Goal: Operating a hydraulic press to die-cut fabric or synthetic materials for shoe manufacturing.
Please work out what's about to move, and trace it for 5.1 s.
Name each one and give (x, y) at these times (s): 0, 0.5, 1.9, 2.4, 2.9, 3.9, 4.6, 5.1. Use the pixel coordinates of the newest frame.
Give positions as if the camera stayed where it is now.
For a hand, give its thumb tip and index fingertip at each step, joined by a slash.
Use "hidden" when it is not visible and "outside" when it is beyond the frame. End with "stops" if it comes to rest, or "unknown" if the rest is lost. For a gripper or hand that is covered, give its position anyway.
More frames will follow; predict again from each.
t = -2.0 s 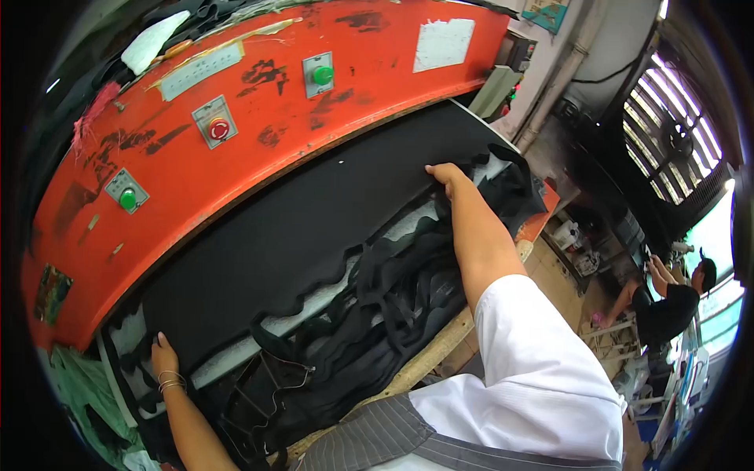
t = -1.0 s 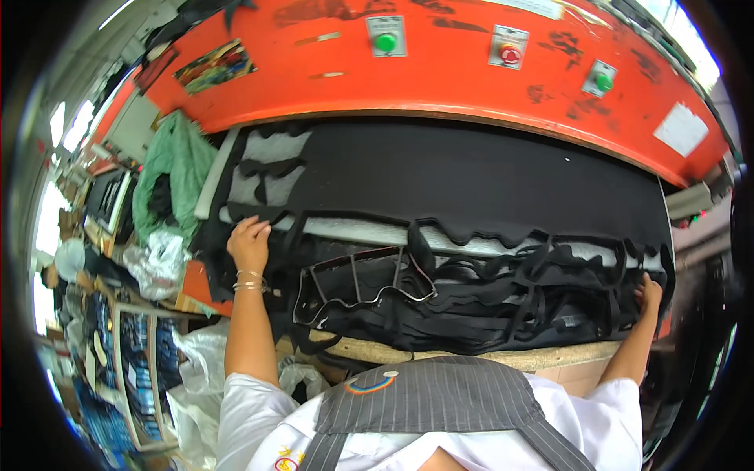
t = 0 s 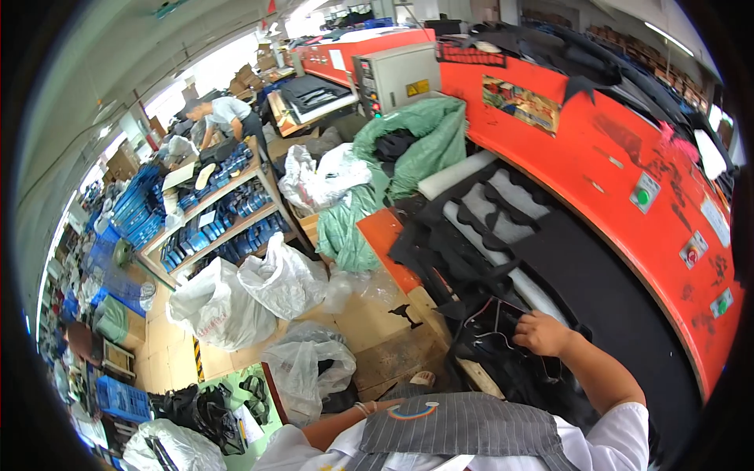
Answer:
metal cutting die: (509, 336) (630, 292) (627, 325) (620, 341) (607, 318) (576, 271) (567, 268) (565, 266)
left hand: (410, 391)/(415, 382) (277, 268)/(337, 250) (285, 387)/outside (279, 382)/(357, 470) (243, 265)/(293, 278) (521, 256)/(521, 238) stops
right hand: (527, 346)/(520, 343) (636, 288)/(640, 289) (648, 312)/(655, 303) (622, 314)/(617, 314) (638, 324)/(643, 300) (606, 289)/(608, 296) (590, 311)/(605, 298) (573, 319)/(599, 300)

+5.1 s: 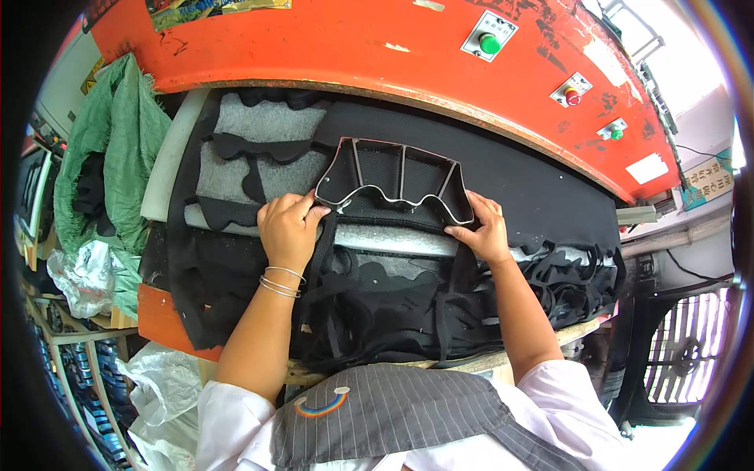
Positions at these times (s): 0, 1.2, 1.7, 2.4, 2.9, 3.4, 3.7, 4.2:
metal cutting die: (395, 180) hidden hidden hidden (394, 171) (409, 183) (467, 120) (428, 123)
sliding press table with padded front rail: (395, 265) (395, 265) (394, 215) (396, 221) (415, 274) stops
scalloped black fabric cutout: hidden hidden hidden hidden hidden hidden (456, 215) (414, 214)
left hand: (325, 208)/(315, 195) (538, 129)/(528, 128) (435, 208)/(414, 213) (412, 255)/(401, 261) (350, 227)/(345, 215) (367, 190)/(360, 167) (379, 231)/(370, 206) (427, 265)/(429, 220)
right hand: (448, 234)/(465, 194) (639, 137)/(645, 142) unknown

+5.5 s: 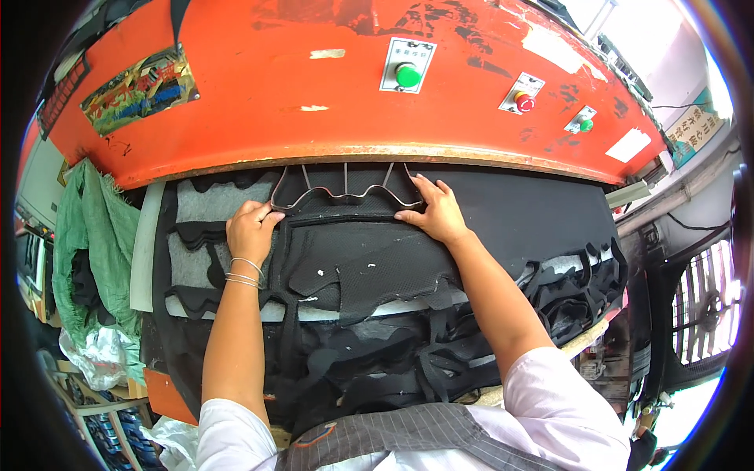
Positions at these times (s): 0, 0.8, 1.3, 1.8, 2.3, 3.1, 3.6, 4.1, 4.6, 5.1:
metal cutting die: (346, 188) hidden hidden (363, 175) (338, 204) (335, 201) (349, 169) (579, 201) (538, 204) (518, 206)
sliding press table with padded front rail: (395, 312) (395, 312) (400, 264) (393, 278) (435, 264) stops
scalloped black fabric cutout: (371, 268) (371, 268) (371, 268) (371, 268) (371, 268) (371, 268) (371, 268) (371, 268) (313, 224) (278, 238)
left hand: (279, 216)/(273, 207) (440, 94)/(414, 108) (370, 352)/(349, 359) (369, 371)/(350, 373) (294, 231)/(291, 228) (299, 232)/(295, 232) (280, 183)/(270, 166) (331, 218)/(324, 187) (340, 275)/(349, 251) (410, 252)/(397, 234)
right hand: (398, 218)/(414, 178) (586, 102)/(598, 111) (433, 236)/(435, 179) (328, 304)/(314, 281) (380, 224)/(385, 206) (363, 205)/(374, 177) (347, 215)/(359, 195) (537, 165)/(533, 159) (535, 195)/(540, 181) (530, 231)/(538, 221)

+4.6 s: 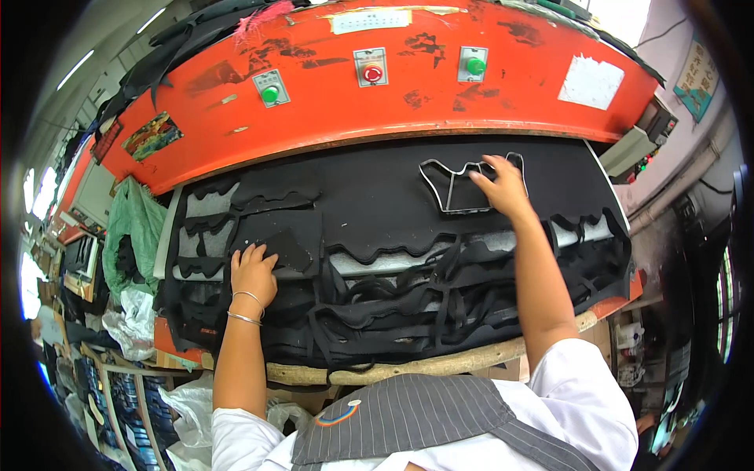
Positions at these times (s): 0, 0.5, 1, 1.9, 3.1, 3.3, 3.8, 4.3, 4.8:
metal cutting die: (471, 185) (450, 193) (368, 210) (369, 191) hidden hidden (369, 212) (380, 244) (404, 183)
sliding press table with padded front rail: (395, 271) (395, 271) (395, 271) (395, 271) (392, 261) (392, 261) (402, 321) stops
scalloped black fabric cutout: (273, 241) (260, 300) stops
left hand: (270, 272)/(277, 252) (335, 254)/(323, 238) (336, 246)/(325, 236) (333, 232)/(329, 226) (362, 274)/(354, 284) (359, 278)/(353, 286) (330, 275)/(327, 269) (339, 267)/(331, 261) (350, 237)/(347, 228)
right hand: (471, 178)/(482, 163) (483, 221)/(494, 208) (407, 238)/(422, 221) (413, 223)/(417, 206) (421, 244)/(428, 222) (430, 257)/(436, 232) (441, 292)/(440, 254) (421, 298)/(420, 277) (430, 209)/(437, 201)

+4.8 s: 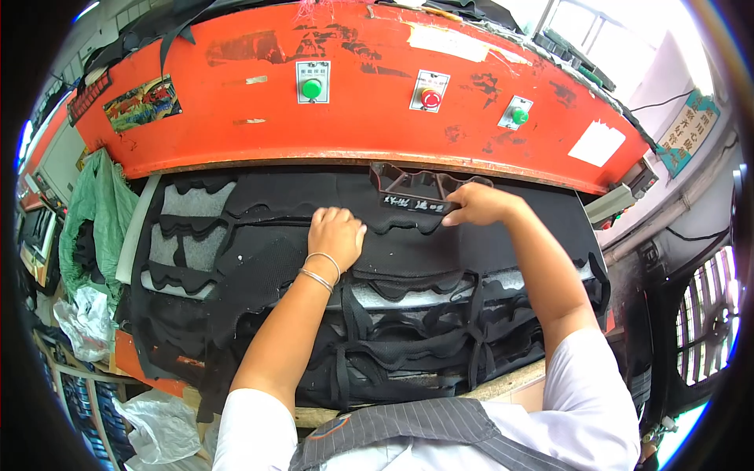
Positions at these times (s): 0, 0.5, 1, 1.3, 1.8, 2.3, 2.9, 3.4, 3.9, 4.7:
metal cutting die: (426, 192) (392, 189) (388, 187) (391, 185) (405, 167) hidden hidden (386, 196) (381, 196) (377, 191)
sliding press table with padded front rail: (383, 300) (383, 300) (383, 300) (383, 300) (383, 300) (383, 300) (384, 286) (400, 287) stops
left hand: (361, 231)/(356, 219) (344, 211)/(337, 204) (340, 208)/(333, 204) (342, 206)/(334, 203) (323, 108)/(321, 113) (393, 291)/(378, 298) (389, 356)/(381, 347) (354, 223)/(353, 218) (353, 214)/(350, 212) (351, 211)/(339, 196)
right hand: (448, 223)/(451, 213) (410, 218)/(413, 199) (435, 211)/(438, 201) (436, 209)/(440, 199) (530, 110)/(546, 105) (509, 104)/(528, 97) (250, 351)/(229, 334) (395, 217)/(401, 210) (403, 228)/(404, 217) (397, 214)/(395, 211)

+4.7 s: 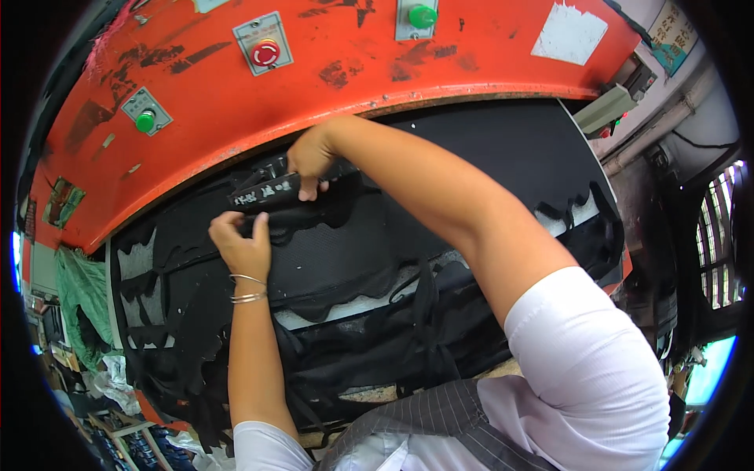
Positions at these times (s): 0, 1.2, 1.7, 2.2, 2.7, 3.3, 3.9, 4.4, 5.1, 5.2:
metal cutting die: (280, 183) (464, 155) (429, 182) (433, 180) (430, 177) (430, 177) (430, 177) (430, 177) (442, 192) (443, 169)
sliding press table with padded front rail: (359, 300) (359, 300) (359, 300) (359, 300) (359, 300) (359, 300) (360, 251) (428, 329) stops
left hand: (258, 217)/(235, 208) (386, 253)/(369, 234) (390, 244)/(367, 231) (389, 237)/(371, 230) (303, 206)/(277, 196) (168, 149)/(120, 155) (415, 290)/(401, 299) (417, 323)/(408, 324) (450, 253)/(421, 222) (453, 259)/(430, 232)
right hand: (306, 204)/(309, 199) (508, 176)/(517, 162) (475, 196)/(484, 186) (494, 208)/(493, 162) (489, 167)/(498, 123) (440, 84)/(449, 58) (491, 286)/(494, 255) (532, 286)/(516, 265) (505, 212)/(500, 204) (513, 187)/(511, 178)

